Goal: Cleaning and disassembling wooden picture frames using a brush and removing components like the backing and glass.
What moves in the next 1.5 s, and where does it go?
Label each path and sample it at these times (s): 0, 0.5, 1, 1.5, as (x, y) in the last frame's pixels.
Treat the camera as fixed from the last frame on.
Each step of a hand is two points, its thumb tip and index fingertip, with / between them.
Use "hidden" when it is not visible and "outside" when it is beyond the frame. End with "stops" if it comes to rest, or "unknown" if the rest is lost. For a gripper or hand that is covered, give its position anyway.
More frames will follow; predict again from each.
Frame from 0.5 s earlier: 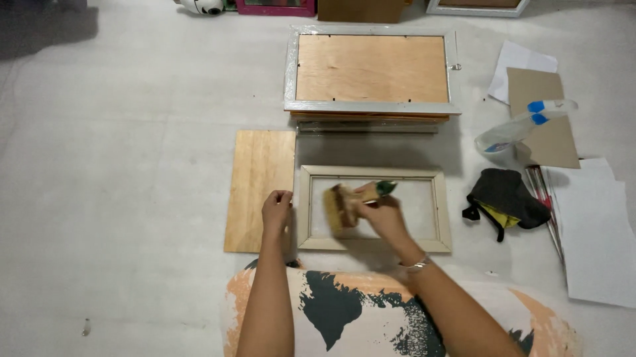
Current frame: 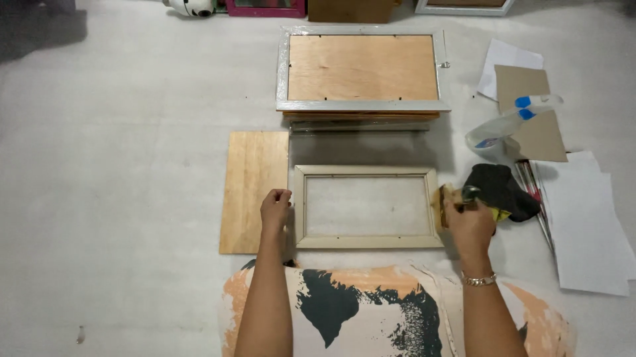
wide wooden paintbrush with green handle tip: (452, 202) (366, 215) (466, 168) (468, 174)
right hand: (445, 203)/(451, 204) (363, 218)/(370, 213) (470, 187)/(462, 164) (474, 189)/(460, 177)

